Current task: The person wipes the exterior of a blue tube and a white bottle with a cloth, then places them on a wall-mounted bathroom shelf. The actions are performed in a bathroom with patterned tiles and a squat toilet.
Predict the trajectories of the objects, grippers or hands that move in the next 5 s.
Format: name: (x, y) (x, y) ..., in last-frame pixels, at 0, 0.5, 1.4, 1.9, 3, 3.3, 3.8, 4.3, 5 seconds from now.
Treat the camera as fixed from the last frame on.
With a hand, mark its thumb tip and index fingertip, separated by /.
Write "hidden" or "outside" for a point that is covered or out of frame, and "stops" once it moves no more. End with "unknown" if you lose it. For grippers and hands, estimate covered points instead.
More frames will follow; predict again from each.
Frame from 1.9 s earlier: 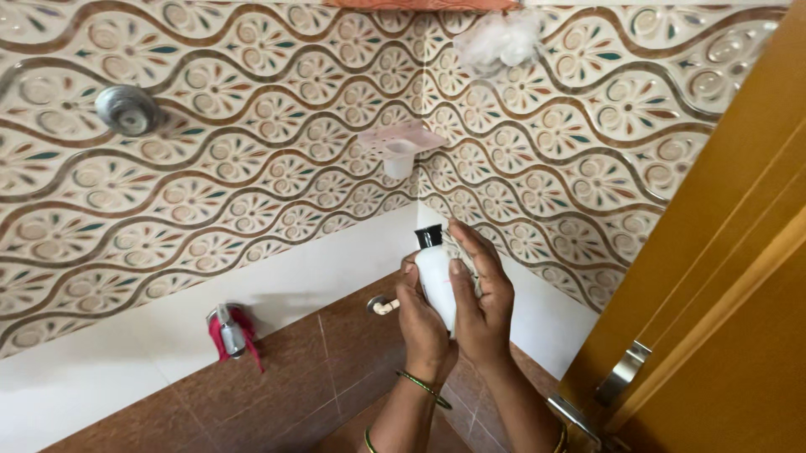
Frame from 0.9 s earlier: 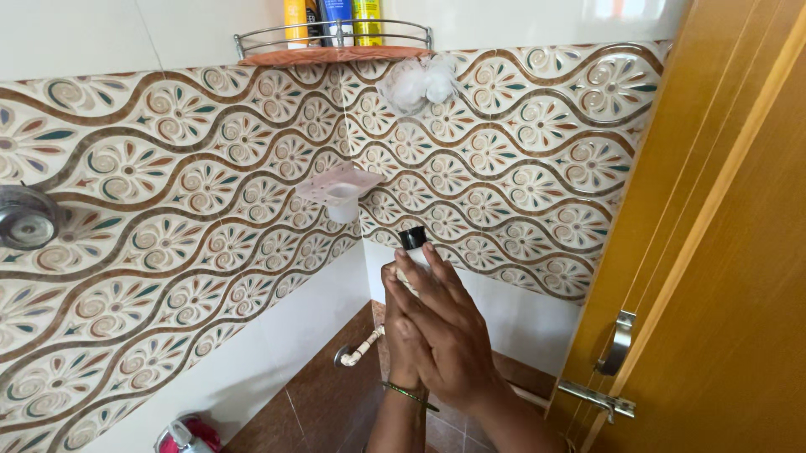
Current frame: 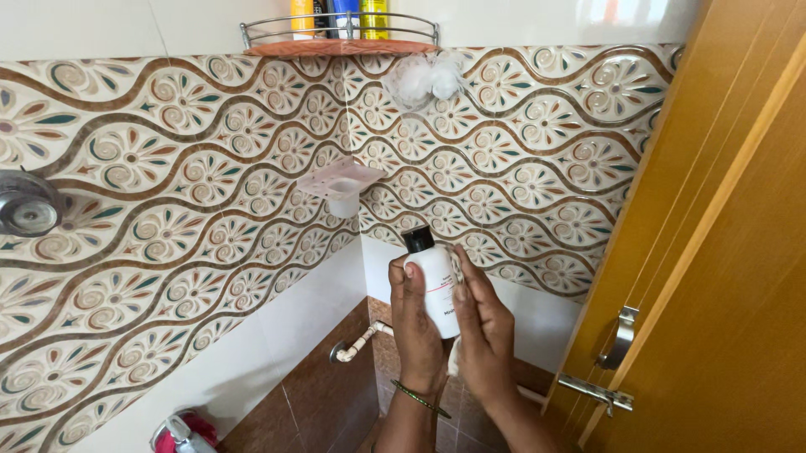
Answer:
white bottle with black cap: (436, 286) (499, 301) (640, 282) (666, 318) (593, 378) (567, 400) (499, 377) (478, 382) (480, 385)
off-white wiping cloth: (457, 277) (516, 287) (661, 312) (730, 331) (615, 351) (586, 355) (572, 321) (546, 359) (561, 373)
left hand: (407, 268)/(426, 259) (462, 278)/(488, 278) (546, 294)/(611, 268) (586, 349)/(640, 300) (672, 428)/(581, 360) (619, 434)/(561, 374) (555, 414)/(505, 335) (510, 390)/(475, 342) (516, 398)/(484, 350)
right hand: (460, 289)/(461, 251) (517, 258)/(496, 231) (684, 353)/(656, 318) (732, 378)/(716, 338) (556, 299)/(585, 320) (550, 319)/(561, 349) (554, 300)/(547, 294) (508, 354)/(502, 339) (540, 377)/(520, 365)

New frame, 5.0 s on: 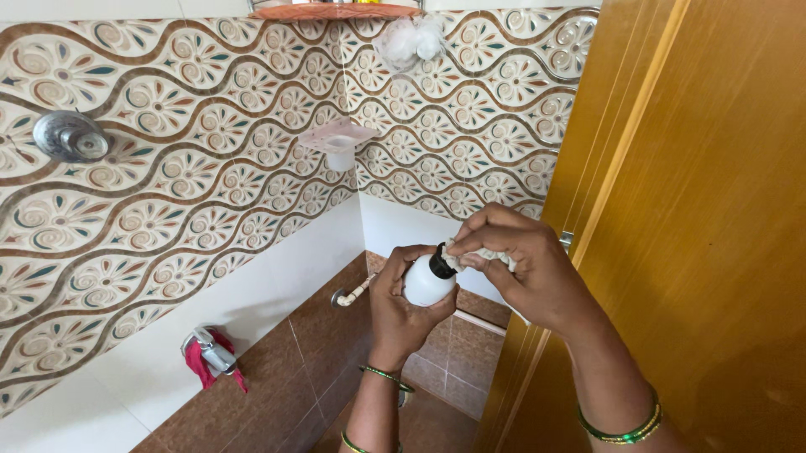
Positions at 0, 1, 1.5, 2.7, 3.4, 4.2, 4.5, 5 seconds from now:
white bottle with black cap: (429, 279) (443, 276) (437, 269) (491, 254) (502, 274) (502, 280) (478, 281) (447, 291)
off-white wiping cloth: (481, 257) (484, 243) (489, 247) (556, 227) (559, 246) (544, 238) (536, 251) (500, 257)
left hand: (457, 289)/(434, 253) (472, 287)/(449, 253) (468, 280)/(444, 242) (523, 266)/(495, 231) (535, 282)/(505, 249) (536, 293)/(503, 256) (513, 290)/(479, 255) (481, 299)/(450, 267)
right hand: (468, 263)/(449, 250) (471, 248)/(451, 231) (486, 255)/(458, 235) (546, 232)/(528, 218) (553, 250)/(538, 240) (536, 240)/(526, 234) (536, 258)/(520, 252) (491, 264)/(473, 259)

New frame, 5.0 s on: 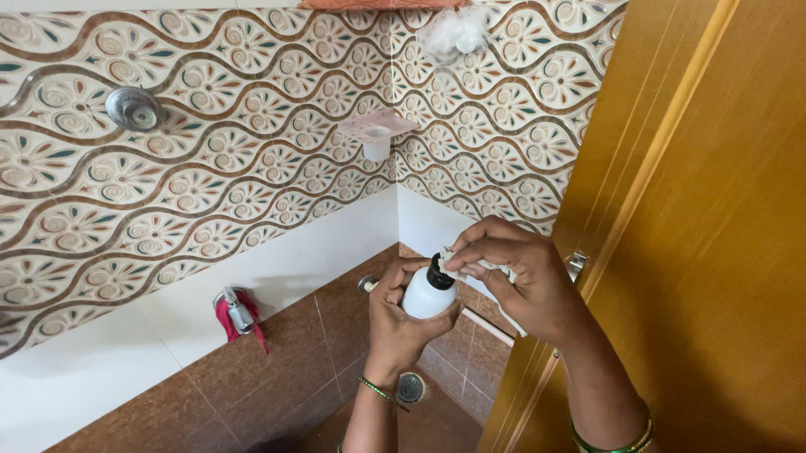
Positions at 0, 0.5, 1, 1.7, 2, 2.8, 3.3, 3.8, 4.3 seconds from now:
white bottle with black cap: (429, 292) (373, 284) (331, 286) (305, 289) (301, 289) (294, 292) (295, 292) (299, 293) (310, 287)
off-white wiping cloth: (479, 267) (412, 255) (366, 256) (325, 260) (336, 263) (309, 270) (311, 271) (313, 271) (323, 260)
left hand: (462, 306)/(437, 268) (399, 297)/(380, 262) (361, 302)/(343, 263) (334, 302)/(316, 264) (330, 304)/(313, 265) (323, 305)/(306, 266) (324, 306)/(307, 267) (329, 308)/(312, 266) (337, 303)/(320, 265)
right hand: (469, 272)/(449, 263) (408, 261)/(385, 251) (368, 264)/(337, 252) (322, 263)/(299, 253) (338, 271)/(307, 261) (316, 281)/(277, 267) (314, 279)/(279, 269) (323, 280)/(287, 267) (318, 267)/(298, 258)

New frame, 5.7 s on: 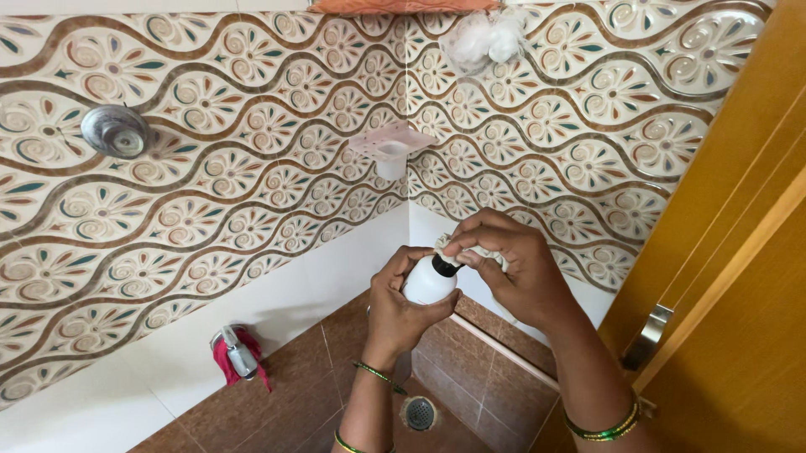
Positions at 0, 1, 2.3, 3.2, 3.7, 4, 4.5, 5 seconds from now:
white bottle with black cap: (431, 279) (421, 279) (380, 277) (404, 316) (389, 287) (391, 263) (408, 289) (421, 274)
off-white wiping cloth: (472, 252) (462, 245) (399, 245) (387, 276) (396, 239) (390, 221) (431, 263) (452, 256)
left hand: (460, 294)/(438, 258) (449, 295)/(429, 258) (406, 291)/(381, 269) (429, 343)/(427, 308) (417, 309)/(403, 280) (418, 281)/(399, 260) (427, 304)/(415, 282) (444, 288)/(421, 253)
right hand: (470, 263)/(449, 249) (455, 251)/(437, 240) (411, 250)/(398, 226) (376, 315)/(381, 295) (377, 254)/(389, 251) (381, 231)/(388, 207) (425, 263)/(435, 242) (433, 258)/(421, 233)

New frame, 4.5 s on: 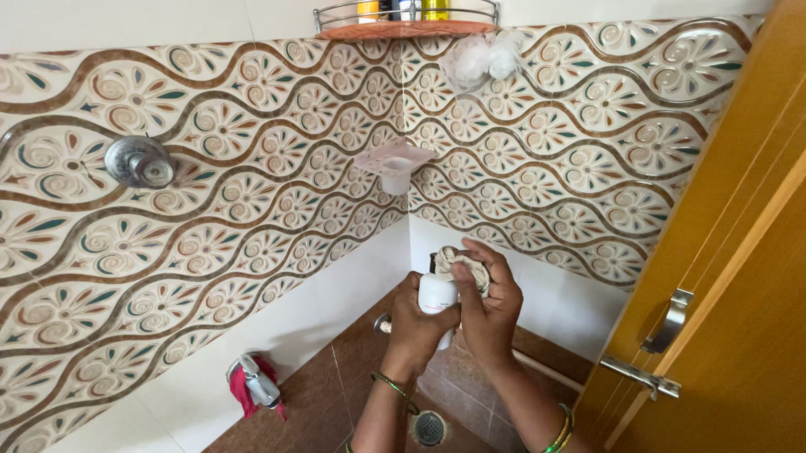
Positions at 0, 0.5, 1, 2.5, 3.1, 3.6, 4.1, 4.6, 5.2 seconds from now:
white bottle with black cap: (437, 297) (453, 280) (476, 275) (520, 304) (526, 293) (524, 304) (522, 334) (452, 312) (417, 323)
off-white wiping cloth: (463, 269) (485, 260) (500, 244) (563, 260) (566, 255) (562, 258) (562, 276) (496, 248) (434, 268)
left hand: (458, 310)/(443, 290) (477, 292)/(451, 260) (490, 296)/(468, 262) (547, 315)/(540, 285) (548, 317)/(551, 289) (543, 322)/(548, 295) (505, 348)/(556, 335) (467, 326)/(467, 294) (433, 335)/(425, 297)
right hand: (457, 269)/(465, 248) (467, 264)/(450, 241) (482, 252)/(475, 238) (542, 270)/(517, 251) (553, 256)/(518, 235) (565, 273)/(518, 251) (556, 293)/(525, 270) (492, 230)/(482, 218) (424, 292)/(416, 269)

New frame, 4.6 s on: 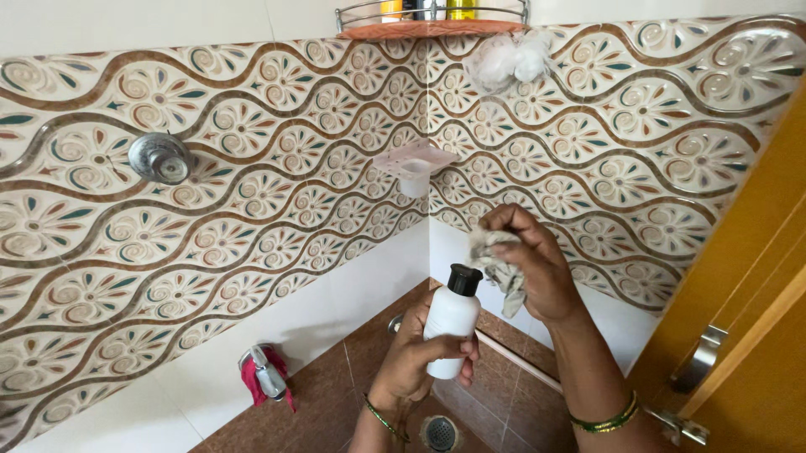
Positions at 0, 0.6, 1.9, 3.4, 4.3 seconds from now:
white bottle with black cap: (451, 325) (414, 333) (380, 309) (430, 321) (434, 340)
off-white wiping cloth: (499, 263) (432, 279) (406, 323) (456, 280) (429, 286)
left hand: (464, 342)/(469, 308) (428, 348)/(425, 307) (349, 317)/(373, 317) (397, 306)/(422, 311) (426, 322)/(440, 333)
right hand: (495, 244)/(487, 231) (420, 303)/(414, 279) (382, 349)/(414, 296) (407, 292)/(418, 277) (406, 340)/(413, 306)

